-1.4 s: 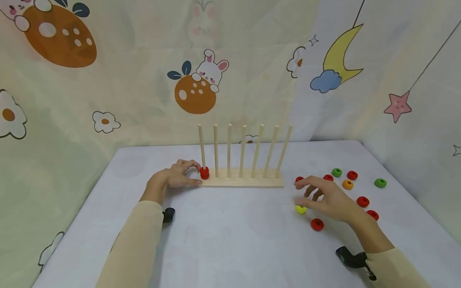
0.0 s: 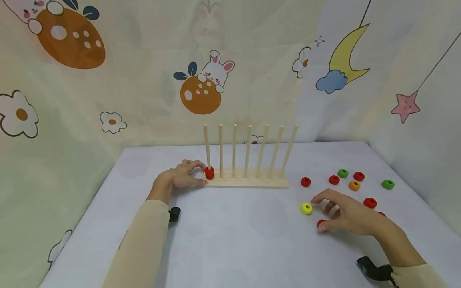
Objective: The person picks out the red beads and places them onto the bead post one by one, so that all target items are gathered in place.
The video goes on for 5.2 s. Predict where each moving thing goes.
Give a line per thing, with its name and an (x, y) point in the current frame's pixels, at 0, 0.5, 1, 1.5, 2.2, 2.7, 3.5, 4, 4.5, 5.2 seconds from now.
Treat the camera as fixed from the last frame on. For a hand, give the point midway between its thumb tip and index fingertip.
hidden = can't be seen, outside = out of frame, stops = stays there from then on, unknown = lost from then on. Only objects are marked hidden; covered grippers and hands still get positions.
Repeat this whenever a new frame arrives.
red bead: (322, 225) (322, 225) (322, 223) (327, 221) (312, 205) (305, 193) (283, 180) (275, 171) (270, 171) (268, 168)
right hand: (317, 215) (318, 221) (321, 226) (321, 223) (309, 210) (301, 196) (282, 185) (273, 176) (269, 175) (267, 173)

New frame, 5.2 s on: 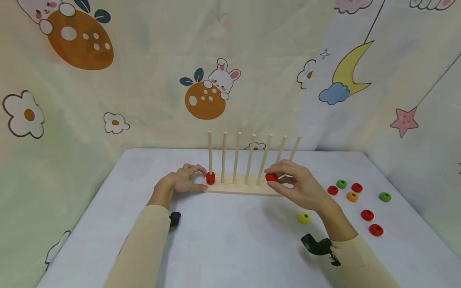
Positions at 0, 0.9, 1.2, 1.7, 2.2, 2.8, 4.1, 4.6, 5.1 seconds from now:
red bead: (271, 177) (262, 167) (256, 162) (243, 154) (227, 144) (214, 131) (210, 171) stops
right hand: (269, 181) (261, 170) (255, 166) (242, 160) (221, 146) (213, 134) (212, 131) (225, 141) (236, 149)

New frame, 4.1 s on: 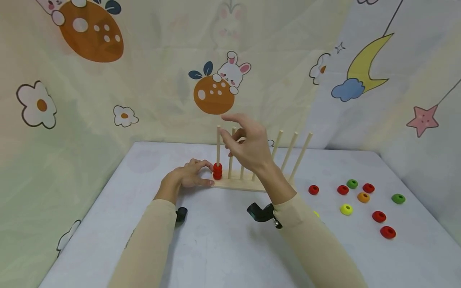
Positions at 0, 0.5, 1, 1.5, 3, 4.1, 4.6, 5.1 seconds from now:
right hand: (221, 126) (234, 137) (245, 145) (262, 155) (303, 172) (315, 181) (315, 186) (312, 191)

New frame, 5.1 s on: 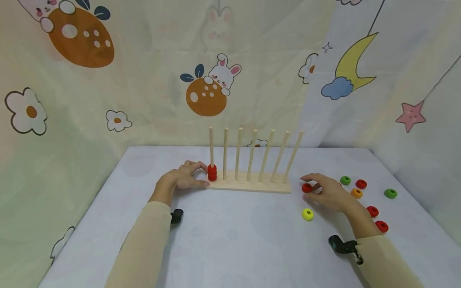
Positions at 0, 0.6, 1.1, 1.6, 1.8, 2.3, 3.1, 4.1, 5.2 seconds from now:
red bead: (307, 188) (306, 188) (309, 185) (303, 178) (301, 176) (288, 175) (270, 165) (249, 160) (223, 144)
right hand: (306, 189) (306, 189) (306, 184) (299, 181) (300, 179) (286, 178) (267, 169) (245, 163) (221, 147)

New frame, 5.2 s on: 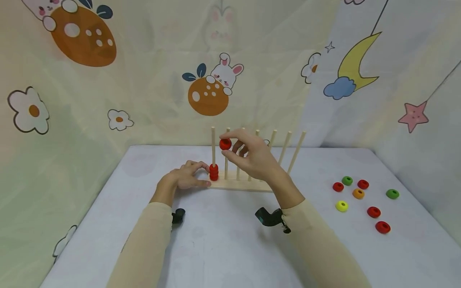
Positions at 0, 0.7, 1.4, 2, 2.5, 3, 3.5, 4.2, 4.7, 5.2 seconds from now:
red bead: (225, 144) (217, 132) (213, 129) (213, 163) stops
right hand: (223, 147) (215, 134) (210, 128) (210, 133) (216, 142) (231, 151) (247, 159) (274, 169) (289, 174) (305, 174)

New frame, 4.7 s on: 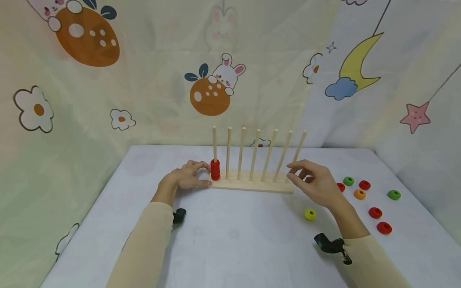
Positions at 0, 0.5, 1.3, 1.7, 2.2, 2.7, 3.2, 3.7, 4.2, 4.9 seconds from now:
right hand: (290, 174) (306, 174) (321, 183) (334, 185) (348, 190) (364, 196) (374, 205) (379, 212) (383, 223) (383, 228)

